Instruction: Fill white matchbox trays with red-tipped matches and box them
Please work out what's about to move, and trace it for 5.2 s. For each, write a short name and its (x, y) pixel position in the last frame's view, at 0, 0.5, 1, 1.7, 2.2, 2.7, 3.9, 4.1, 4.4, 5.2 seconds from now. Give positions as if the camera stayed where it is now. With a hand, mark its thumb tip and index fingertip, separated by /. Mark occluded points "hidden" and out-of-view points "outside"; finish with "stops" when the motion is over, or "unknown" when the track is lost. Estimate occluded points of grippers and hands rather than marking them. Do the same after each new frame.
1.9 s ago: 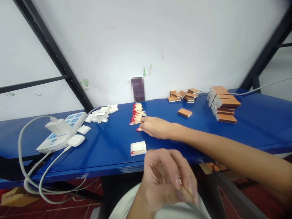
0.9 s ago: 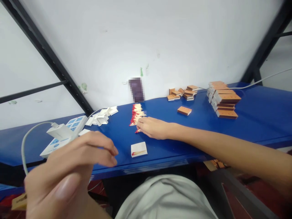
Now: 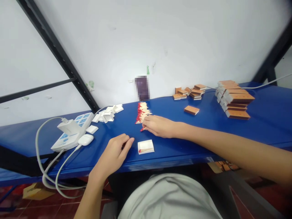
white matchbox tray: (146, 147) (146, 147) (146, 147) (145, 148) (144, 147) (143, 146) (141, 143) (141, 143) (141, 143) (142, 140)
bunch of red-tipped matches: (144, 129) (144, 129) (142, 135) (143, 144) (144, 144) (143, 146) hidden hidden hidden hidden
left hand: (133, 138)/(128, 149) (135, 140)/(135, 143) (130, 142)/(132, 145) (145, 154)/(138, 149) (144, 153)/(139, 147) (134, 140)/(131, 143) (138, 148)/(141, 145) (137, 148)/(140, 146) (138, 148)/(140, 141) (139, 147)/(139, 135)
right hand: (146, 129)/(146, 129) (149, 129)/(146, 129) (146, 134)/(144, 136) (145, 146)/(144, 147) (144, 147)/(142, 148) (147, 143)/(149, 143) (144, 147)/(150, 145) (146, 144)/(150, 144) (146, 149)/(143, 143) (145, 146)/(142, 138)

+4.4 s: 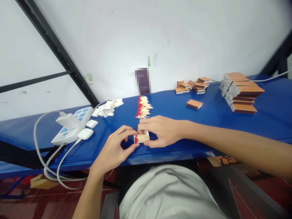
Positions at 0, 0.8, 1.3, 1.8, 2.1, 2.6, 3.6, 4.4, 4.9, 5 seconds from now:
left hand: (138, 142)/(140, 136) (139, 141)/(139, 129) (140, 144)/(141, 133) stops
right hand: (146, 143)/(144, 137) (146, 141)/(142, 133) (148, 124)/(147, 122) (146, 123)/(141, 121) (149, 120)/(150, 122) (150, 116)/(154, 117) (149, 123)/(149, 124) (148, 119)/(149, 122) (145, 120)/(144, 121) (146, 120)/(144, 121)

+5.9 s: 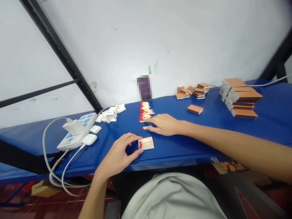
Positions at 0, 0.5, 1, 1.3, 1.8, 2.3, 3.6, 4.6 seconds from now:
right hand: (147, 128)/(143, 122) (147, 128)/(144, 124) (146, 127)/(144, 123) (148, 125)/(145, 124) (151, 124)/(147, 127) (153, 120)/(153, 119) (151, 122)/(152, 124) (153, 122)/(153, 123)

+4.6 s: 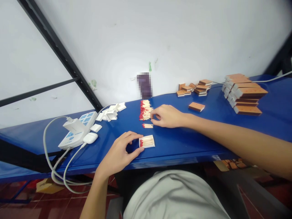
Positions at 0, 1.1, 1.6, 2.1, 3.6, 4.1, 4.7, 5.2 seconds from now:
right hand: (154, 121)/(154, 121) (153, 122)/(154, 123) (148, 128)/(150, 126) (147, 129)/(148, 131) (147, 131)/(148, 133) (149, 130)/(148, 132) (150, 130)/(148, 131) (151, 129)/(148, 129)

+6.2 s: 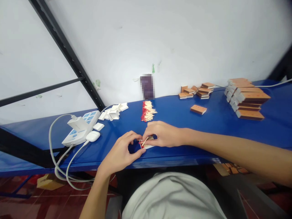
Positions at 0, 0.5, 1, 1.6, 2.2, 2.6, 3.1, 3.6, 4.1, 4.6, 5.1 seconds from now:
few red-tipped matches: hidden hidden hidden (152, 131) (151, 131) (151, 132) (152, 132) (154, 131) (153, 130) (150, 126) (146, 139)
left hand: (145, 148)/(145, 142) (144, 148)/(142, 142) (144, 147)/(144, 139) (144, 147)/(145, 137) (143, 146)/(143, 135) (144, 151)/(146, 138) (144, 152)/(147, 138) (142, 149)/(146, 136) (143, 149)/(146, 137) (143, 146)/(139, 140) (144, 147)/(143, 139)
right hand: (146, 143)/(144, 144) (148, 142)/(148, 142) (152, 141)/(153, 143) (156, 132)/(156, 131) (152, 128)/(154, 131) (155, 130)/(156, 132) (158, 130)/(154, 130) (156, 131)/(158, 132) (157, 132)/(160, 133) (154, 130)/(156, 131) (150, 139)/(151, 140)

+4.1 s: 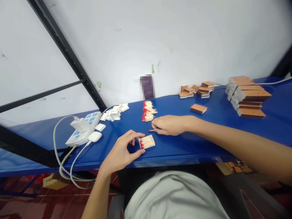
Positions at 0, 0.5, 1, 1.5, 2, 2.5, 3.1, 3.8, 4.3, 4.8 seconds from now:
few red-tipped matches: (152, 130) (149, 127) (146, 138) hidden hidden hidden hidden hidden hidden hidden
left hand: (143, 149)/(146, 137) (143, 146)/(139, 140) (144, 146)/(143, 139) (144, 146)/(146, 139) (144, 147)/(144, 143) (145, 146)/(145, 141) stops
right hand: (157, 132)/(160, 133) (153, 130)/(156, 131) (150, 139)/(151, 140) (150, 137)/(151, 137) (149, 139)/(149, 141) (148, 140)/(150, 141) (154, 123)/(151, 121) (153, 123)/(151, 124) (153, 123)/(152, 124) (153, 124)/(153, 126)

